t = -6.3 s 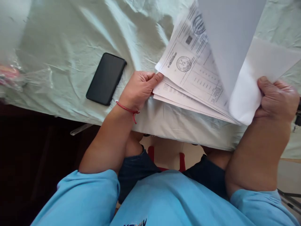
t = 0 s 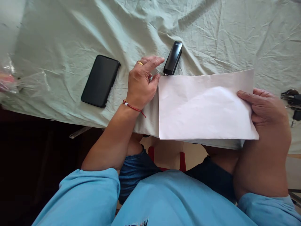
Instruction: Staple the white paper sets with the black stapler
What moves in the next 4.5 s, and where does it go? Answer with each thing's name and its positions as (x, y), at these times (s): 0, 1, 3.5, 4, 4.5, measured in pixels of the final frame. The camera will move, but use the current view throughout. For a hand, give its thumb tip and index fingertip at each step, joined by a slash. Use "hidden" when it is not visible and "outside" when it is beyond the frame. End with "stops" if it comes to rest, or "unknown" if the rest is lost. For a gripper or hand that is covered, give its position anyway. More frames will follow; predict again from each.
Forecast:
stack of white papers: (207, 107) (214, 108) (211, 124) (214, 116) (212, 112)
left hand: (162, 76)/(165, 61) (166, 78)/(178, 72) unknown
right hand: (237, 94)/(236, 90) (245, 96)/(242, 92) (223, 110)/(221, 101) (233, 98)/(227, 93) (240, 96)/(235, 91)

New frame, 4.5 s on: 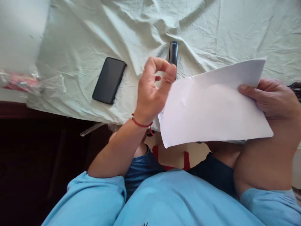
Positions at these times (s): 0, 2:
stack of white papers: (214, 107) (224, 68)
left hand: (173, 73)/(175, 70) (186, 116)/(177, 58)
right hand: (241, 89)/(236, 85) (268, 63)/(272, 64)

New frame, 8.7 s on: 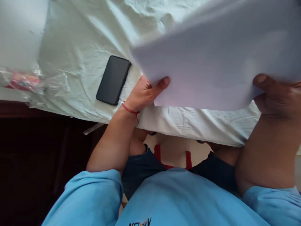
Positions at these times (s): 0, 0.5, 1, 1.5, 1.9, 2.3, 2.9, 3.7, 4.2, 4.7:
stack of white papers: (216, 63) (217, 100) (218, 105) (223, 103) (222, 102) (225, 105) (229, 69) (224, 65) (223, 65) (222, 57)
right hand: (255, 79)/(261, 72) (241, 101)/(243, 96) (250, 91)/(245, 89) (258, 91)/(253, 85) (258, 91)/(253, 85) (260, 92)/(255, 87) (271, 72)/(273, 63) (260, 72)/(262, 66) (262, 69)/(266, 68) (263, 69)/(267, 72)

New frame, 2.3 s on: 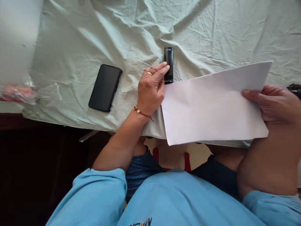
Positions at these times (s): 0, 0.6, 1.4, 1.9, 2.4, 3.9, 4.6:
stack of white papers: (214, 107) (211, 75) (207, 71) (208, 70) (204, 64) (200, 76) (195, 79)
left hand: (166, 81)/(172, 70) (163, 80)/(158, 84) (160, 77)/(153, 90) unknown
right hand: (243, 94)/(239, 89) (249, 76)/(251, 67) (241, 76)/(243, 70) (242, 73)/(247, 71) (243, 73)/(247, 75) (234, 76)/(233, 71) (229, 80)/(228, 74)

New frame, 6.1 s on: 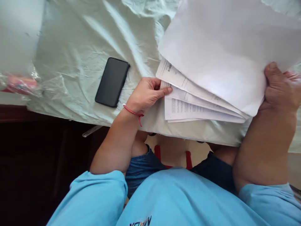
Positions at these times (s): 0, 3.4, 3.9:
stack of white papers: (221, 63) (220, 83) (213, 66)
left hand: (178, 88)/(165, 93) (169, 85)/(167, 75) (170, 91)/(167, 77)

